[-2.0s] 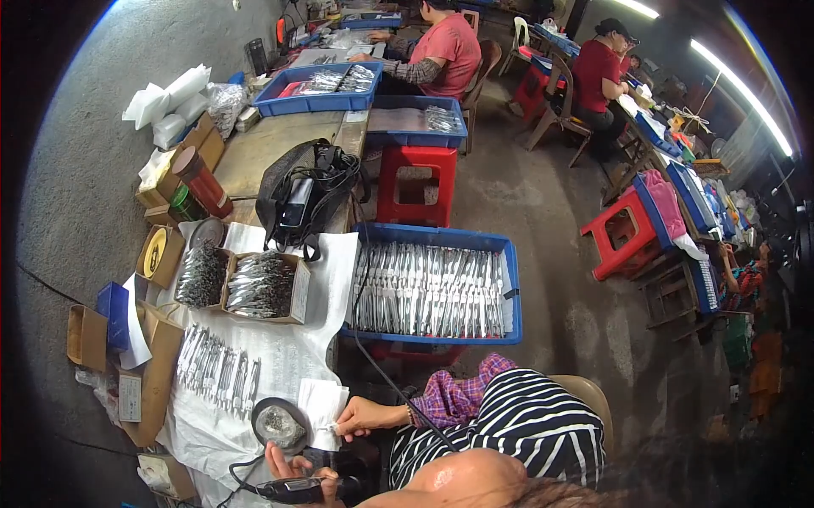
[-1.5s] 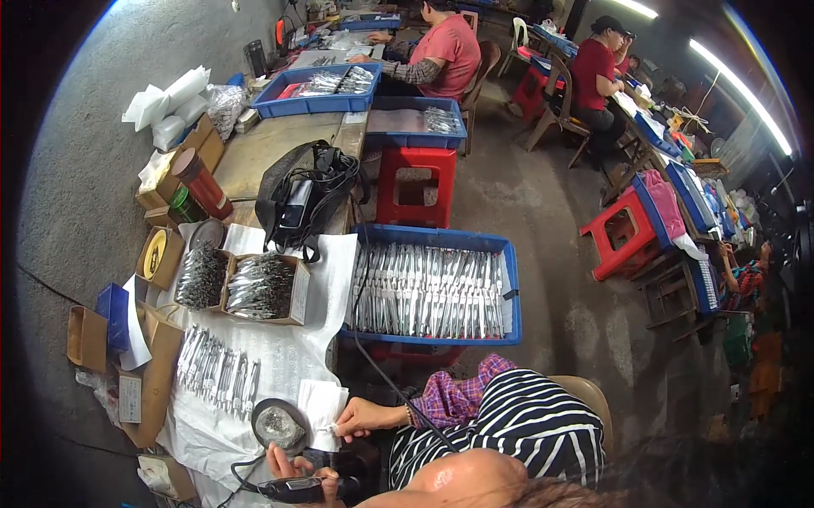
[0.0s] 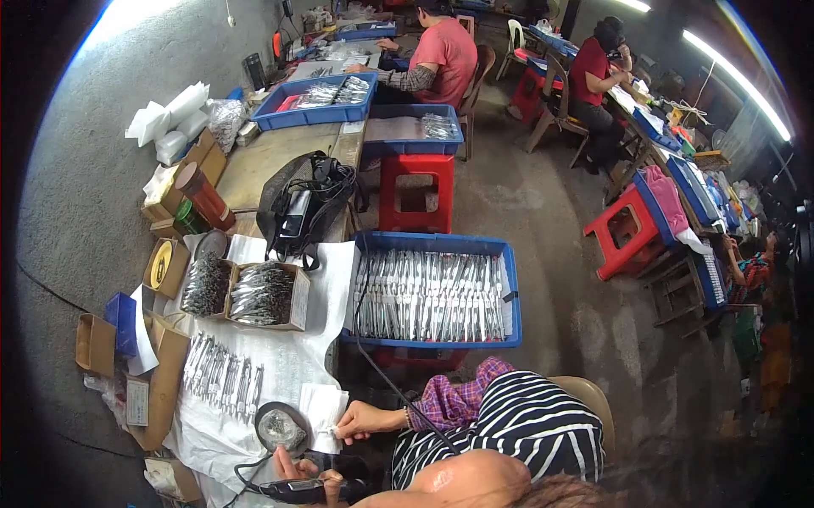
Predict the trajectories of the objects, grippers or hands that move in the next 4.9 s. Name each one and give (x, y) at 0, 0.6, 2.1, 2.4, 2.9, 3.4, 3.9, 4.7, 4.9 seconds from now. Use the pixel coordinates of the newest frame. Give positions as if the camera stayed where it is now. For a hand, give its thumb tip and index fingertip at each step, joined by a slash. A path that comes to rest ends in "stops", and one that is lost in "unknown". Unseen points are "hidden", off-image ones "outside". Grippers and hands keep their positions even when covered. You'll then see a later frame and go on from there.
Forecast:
left hand: (299, 466)/(272, 443) (300, 466)/(273, 443) (312, 472)/(287, 452) (303, 471)/(280, 454) (300, 467)/(277, 453) (299, 463)/(276, 449) (308, 470)/(279, 451) (306, 483)/(288, 455) (303, 485)/(298, 460)

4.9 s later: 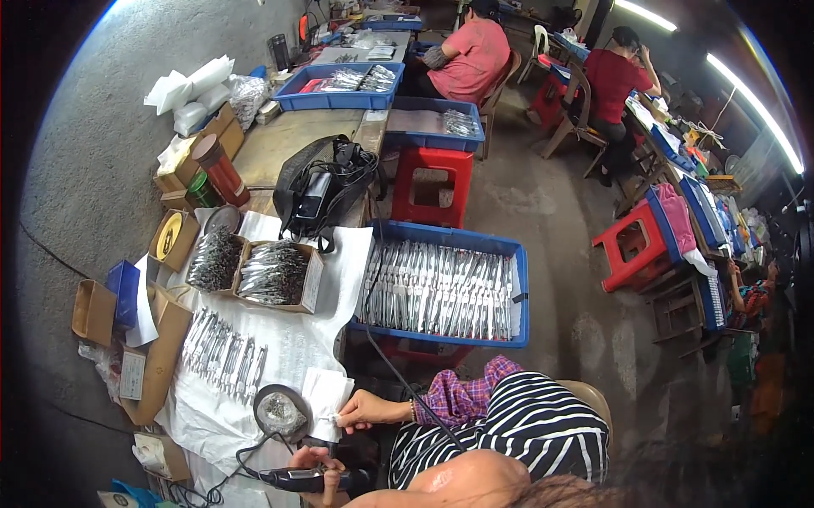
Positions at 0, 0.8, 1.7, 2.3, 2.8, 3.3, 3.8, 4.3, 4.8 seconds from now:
black electric screwdriver: (310, 480) (308, 484) (296, 487) (299, 493) (312, 483) (308, 479) (337, 471) (331, 470) (318, 477)
left hand: (298, 472)/(295, 446) (301, 481)/(300, 450) (313, 483)/(282, 461) (324, 477)/(289, 476) (343, 467)/(307, 465) (347, 465)/(306, 461) (359, 442)/(345, 457) (359, 442)/(335, 450) (352, 451)/(321, 456)
right hand: (339, 423)/(346, 431) (339, 422)/(346, 430) (341, 428)/(348, 436) (347, 422)/(358, 431) stops

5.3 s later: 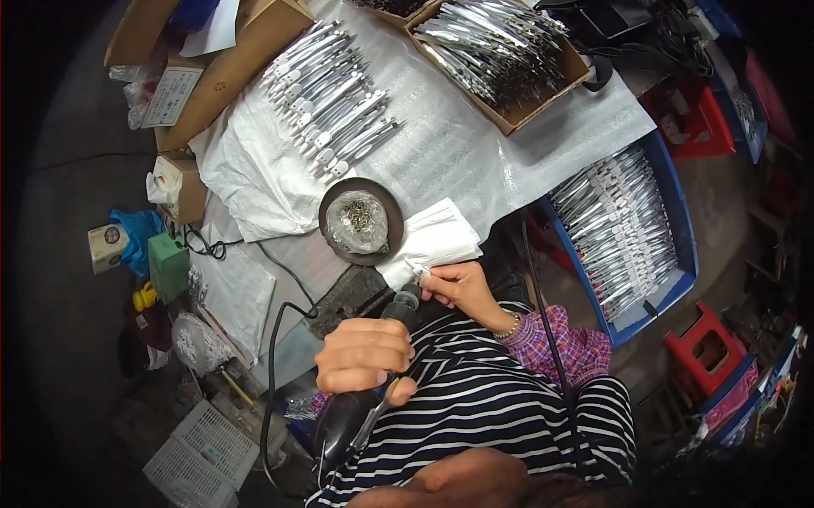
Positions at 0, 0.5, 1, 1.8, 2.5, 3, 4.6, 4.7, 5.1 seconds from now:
black electric screwdriver: (361, 385) (396, 389) (391, 374) (347, 354) (271, 401) (261, 409) (273, 365) (272, 370) (261, 405)
silver drafting compass: (424, 274) (424, 276) (421, 270) (420, 261) (444, 267) (395, 202) (362, 155) stops
left hand: (421, 385)/(379, 371) (448, 365)/(415, 369) (444, 366)/(410, 358) (383, 340)/(344, 340) (286, 387)/(266, 382) (276, 401)/(258, 390) (281, 360)/(273, 359) (286, 368)/(281, 366) (275, 392)/(257, 382)
right hand: (423, 281)/(424, 294) (422, 279)/(425, 296) (419, 274)/(421, 292) (419, 264)/(419, 278) (436, 267)/(434, 271) (395, 201)/(395, 202) (268, 384)/(257, 390) (246, 409)/(234, 412) (205, 500)/(233, 507)

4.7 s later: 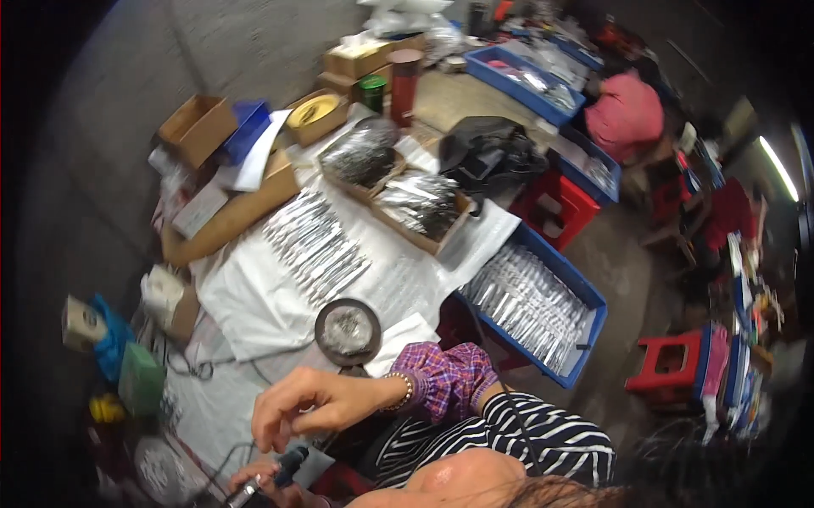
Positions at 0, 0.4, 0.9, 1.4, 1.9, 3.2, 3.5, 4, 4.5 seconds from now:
black electric screwdriver: (263, 485) (265, 503) outside (287, 507) outside (264, 463) (275, 435) (315, 414) (353, 391)
silver drafting compass: hidden hidden hidden hidden (172, 389) (376, 382) (404, 382) (416, 382) (425, 371)
left hand: (279, 483)/(273, 481) (283, 482)/(257, 480) (301, 488)/(273, 488) (303, 486)/(275, 486) (299, 491)/(272, 489) (265, 445)/(264, 441) (284, 433)/(303, 421) (351, 411)/(325, 391) (391, 395)/(374, 379)
right hand: (289, 436)/(272, 445) outside outside (183, 388)/(174, 384) (182, 388)/(178, 382) (375, 388)/(361, 386) (406, 387)/(390, 381) (416, 389)/(401, 380) (423, 377)/(413, 374)

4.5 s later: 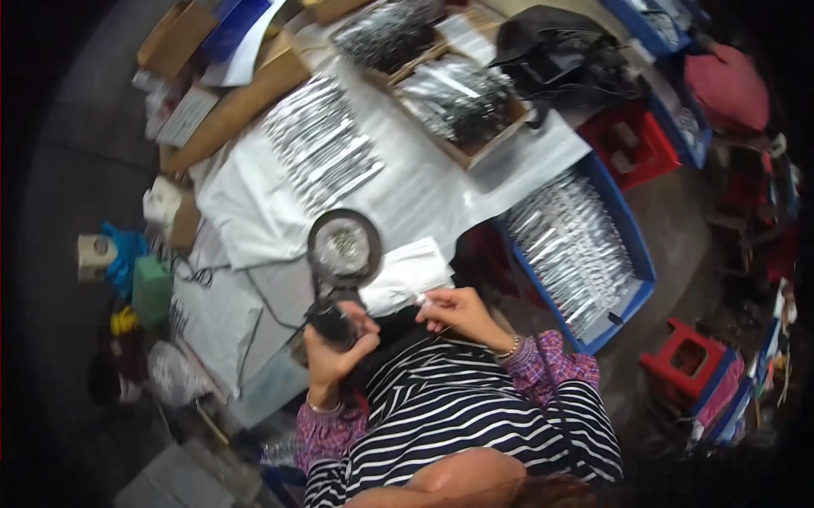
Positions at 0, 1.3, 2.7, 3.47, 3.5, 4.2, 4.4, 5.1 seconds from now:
black electric screwdriver: (334, 326) (290, 301) (377, 306) (349, 370) (351, 371) (382, 374) (381, 376) (367, 377)
silver drafting compass: (429, 304) (413, 293) (407, 298) (400, 300) stops
left hand: (376, 336)/(360, 314) (315, 297)/(308, 277) (400, 322)/(383, 287) (402, 380)/(358, 353) (405, 380)/(361, 356) (427, 358)/(394, 364) (428, 358)/(395, 362) (425, 367)/(387, 360)
right hand: (424, 311)/(415, 303) (412, 300)/(409, 293) (404, 304)/(402, 312) (401, 303)/(403, 317) stops

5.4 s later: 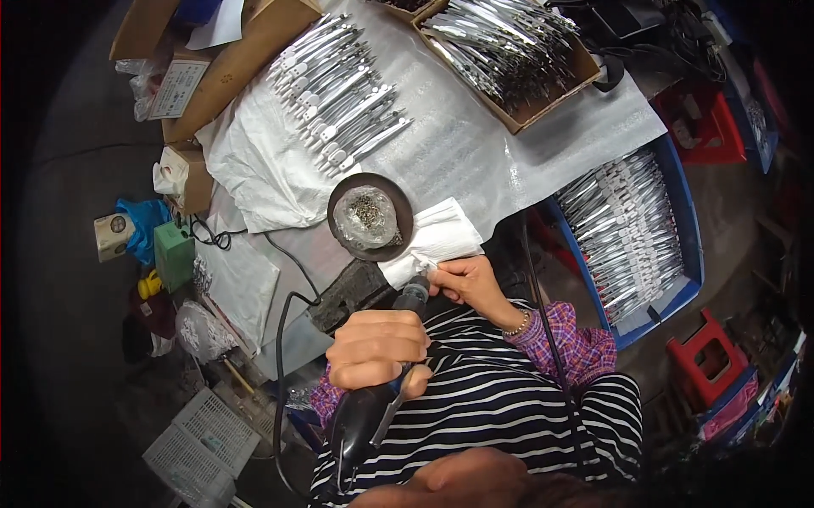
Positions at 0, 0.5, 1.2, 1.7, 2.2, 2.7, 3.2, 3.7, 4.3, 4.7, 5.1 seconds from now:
black electric screwdriver: (378, 376) (394, 378) (385, 365) (333, 339) (291, 345) (282, 347) (268, 356) (265, 364) (264, 378) (259, 384) (257, 382)
silver drafting compass: (429, 269) (428, 266) (428, 258) (429, 260) (430, 256) (432, 258) (436, 258) (442, 259) (422, 226) (371, 151) (381, 146)
left hand: (439, 365)/(401, 364) (452, 358)/(421, 355) (434, 347)/(400, 340) (350, 338)/(320, 308) (331, 307)/(308, 283) (308, 303)/(290, 288) (285, 321)/(275, 314) (278, 346)/(259, 343) (284, 364)/(261, 353) (276, 370)/(255, 363) (269, 371)/(251, 362)
right hand: (431, 274)/(434, 292) (428, 270)/(430, 290) (429, 262)/(431, 277) (431, 263)/(433, 278) (432, 261)/(433, 275) (433, 262)/(435, 277) (434, 262)/(438, 276) (442, 262)/(441, 272) (424, 234)/(418, 236) (381, 142)/(378, 130) (394, 146)/(388, 138)

